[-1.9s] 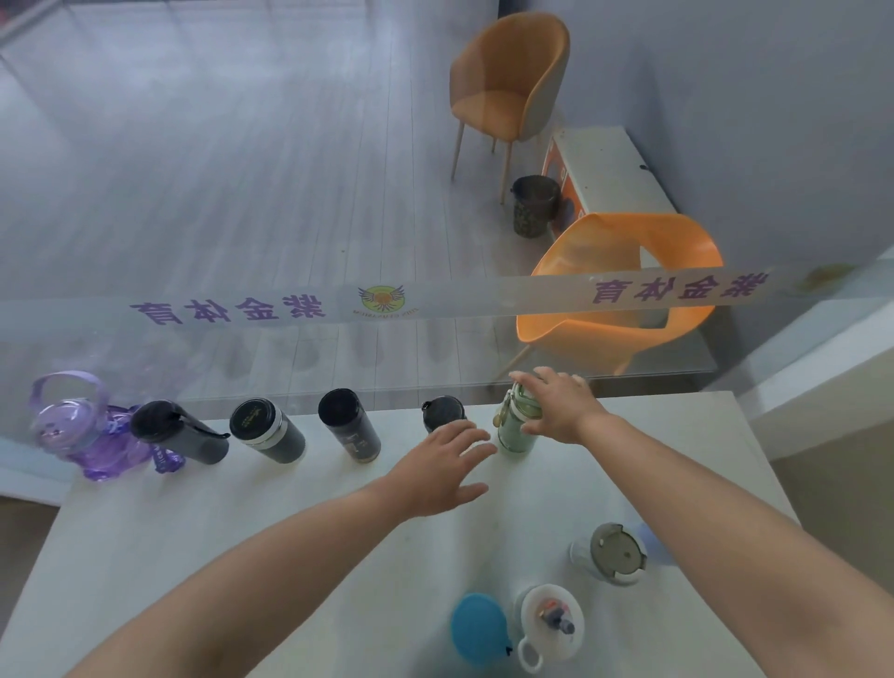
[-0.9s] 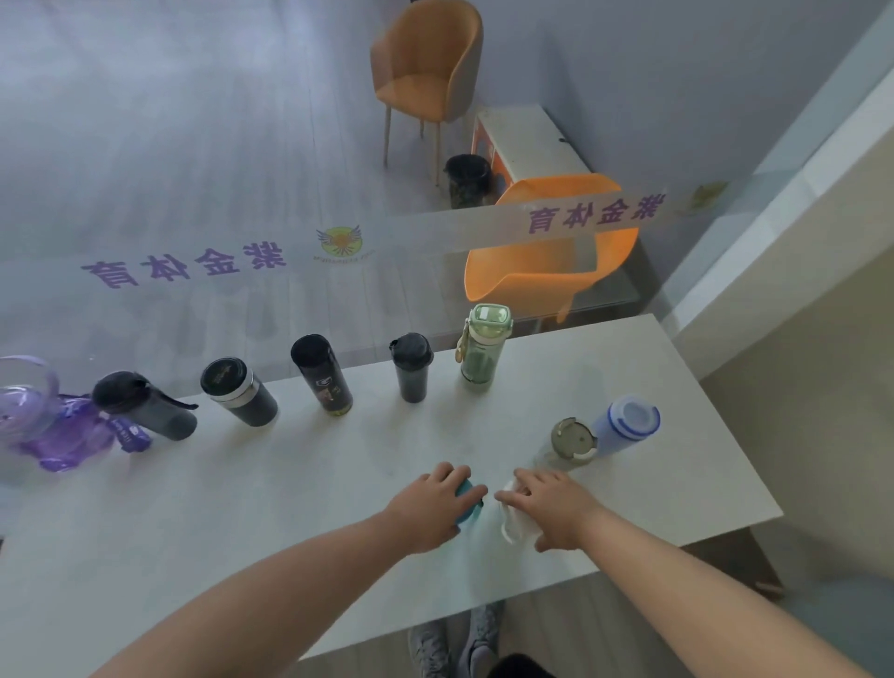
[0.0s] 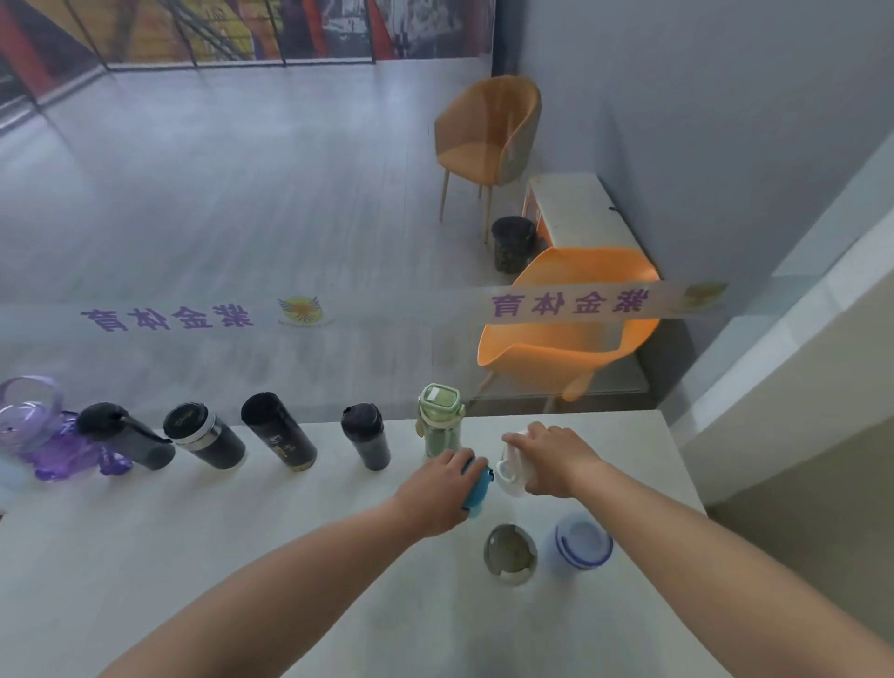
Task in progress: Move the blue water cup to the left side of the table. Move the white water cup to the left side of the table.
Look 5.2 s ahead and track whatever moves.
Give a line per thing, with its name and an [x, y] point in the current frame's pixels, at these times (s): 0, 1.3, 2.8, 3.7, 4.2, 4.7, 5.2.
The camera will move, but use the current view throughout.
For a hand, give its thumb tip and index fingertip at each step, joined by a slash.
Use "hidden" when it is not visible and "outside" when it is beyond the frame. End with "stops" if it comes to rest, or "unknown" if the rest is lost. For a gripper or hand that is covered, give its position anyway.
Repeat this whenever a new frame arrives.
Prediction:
teal blue water bottle: [476, 491] [530, 433] [500, 437] stops
white cup with decorated lid: [515, 468] [582, 430] [583, 431] [583, 431] [590, 434] [596, 437] [576, 436]
clear bottle with gray-green lid: [510, 554] [510, 554] [675, 497] [678, 420] [671, 412] [629, 425] [604, 430]
periwinkle blue bottle: [580, 544] [580, 544] [694, 446] [691, 419] stops
left hand: [466, 505]/[483, 458] [543, 450]/[544, 395] [668, 520]/[671, 475] [666, 446]/[657, 410] [645, 452]/[633, 386] [593, 445]/[601, 407] [575, 451]/[576, 412]
right hand: [528, 481]/[506, 434] [589, 448]/[577, 411] [721, 460]/[691, 419] [717, 435]/[689, 379] [683, 421]/[661, 375] [645, 434]/[623, 410] [622, 439]/[602, 412]

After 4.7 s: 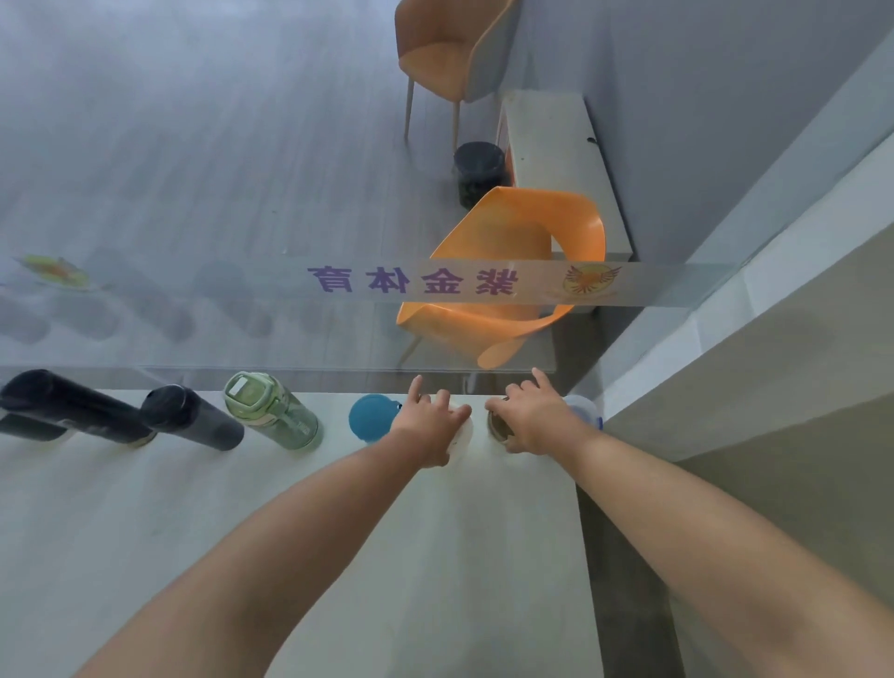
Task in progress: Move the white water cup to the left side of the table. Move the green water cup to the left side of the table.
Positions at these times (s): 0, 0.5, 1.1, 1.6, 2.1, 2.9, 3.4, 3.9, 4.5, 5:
light green water bottle: [274, 411] [274, 411] [274, 411] [274, 411] [274, 411] [274, 411] [267, 428] [245, 426] [240, 428] [212, 425]
teal blue water bottle: [374, 418] [374, 418] [387, 433] [360, 435] [349, 435] [313, 439] [309, 431] [287, 425] [288, 428] [281, 432]
white cup with decorated lid: [458, 436] [435, 434] [416, 433] [392, 430] [392, 432] [399, 427] stops
clear bottle with gray-green lid: [499, 425] [474, 427] [490, 426] stops
left hand: [444, 450]/[465, 404] [422, 455]/[436, 409] [363, 435]/[378, 404] [336, 434]/[350, 405] [329, 440]/[346, 399] [262, 441]/[287, 375] [247, 417]/[273, 383] [225, 420]/[255, 385] [230, 431]/[265, 373] [169, 447]/[185, 375]
right hand: [506, 441]/[493, 408] [478, 446]/[465, 410] [418, 465]/[412, 409] [398, 449]/[384, 405] [387, 461]/[381, 398] [320, 452]/[315, 398] [312, 444]/[315, 395] [292, 440]/[293, 394] [291, 445]/[295, 389] [196, 443]/[200, 375]

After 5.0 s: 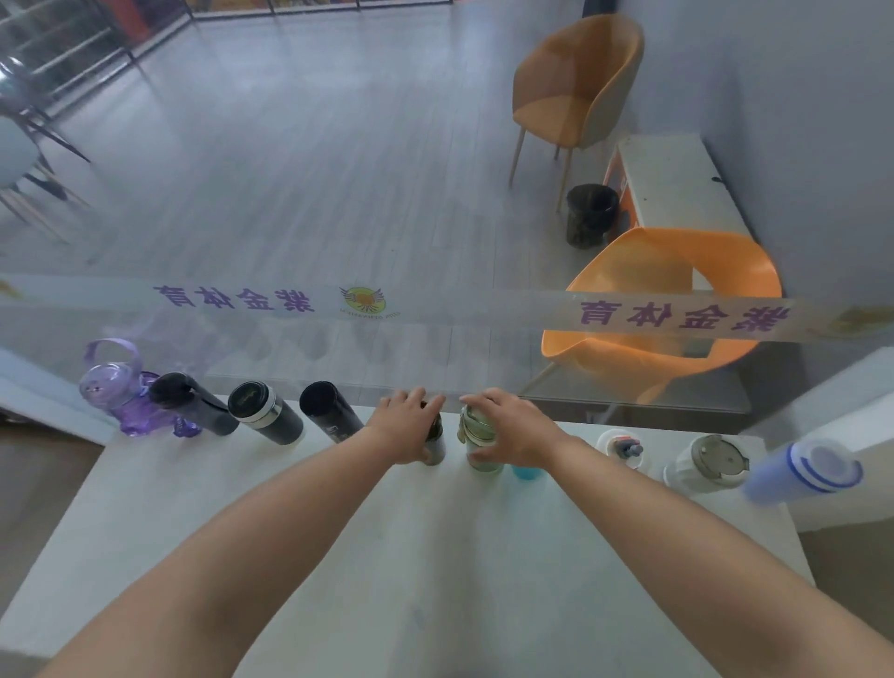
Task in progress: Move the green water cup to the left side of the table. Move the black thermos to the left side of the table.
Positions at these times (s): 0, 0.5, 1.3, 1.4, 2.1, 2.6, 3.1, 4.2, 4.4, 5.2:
light green water bottle: [481, 439] [456, 435] [452, 426] stops
short dark gray flip-lid bottle: [432, 439] [416, 433] [398, 437] [398, 437] [379, 436] [359, 432] stops
tall black thermos: [331, 411] [331, 411] [331, 411] [331, 411] [335, 420] [318, 418] [289, 413] [281, 421] [291, 409] [291, 409]
black thermos with silver band: [265, 412] [265, 412] [265, 412] [265, 412] [265, 412] [265, 412] [265, 412] [233, 416] [212, 416] [225, 420]
left hand: [432, 457]/[440, 393] [399, 433]/[423, 409] [397, 450]/[421, 395] [393, 448]/[416, 384] [321, 422]/[338, 398] [309, 424]/[330, 390] [258, 395]/[277, 366] [233, 426]/[252, 381] [183, 401]/[197, 377] [146, 408]/[165, 373]
right hand: [471, 455]/[464, 393] [453, 438]/[451, 397] [423, 435]/[435, 385] [409, 408]/[425, 372] [388, 431]/[380, 409] [365, 432]/[360, 403] [288, 422]/[289, 359] [255, 420]/[265, 375] [214, 396]/[223, 359] [224, 417]/[232, 396]

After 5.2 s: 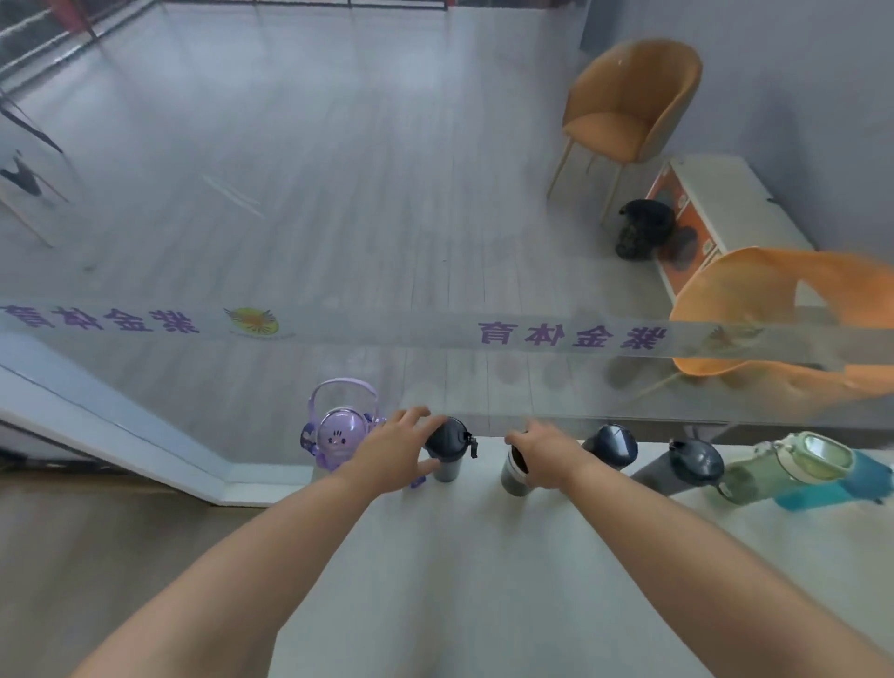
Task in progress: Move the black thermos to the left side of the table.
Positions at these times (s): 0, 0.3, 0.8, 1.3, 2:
black thermos with silver band: [518, 471] [507, 464] [502, 460] [517, 444] [517, 444]
left hand: [434, 464]/[441, 419] [447, 464]/[465, 424] [457, 474]/[458, 416] [363, 465]/[361, 424] [361, 460]/[364, 416]
right hand: [529, 469]/[512, 442] [520, 466]/[501, 435] [518, 459]/[494, 427] [445, 466]/[432, 410] [435, 466]/[421, 420]

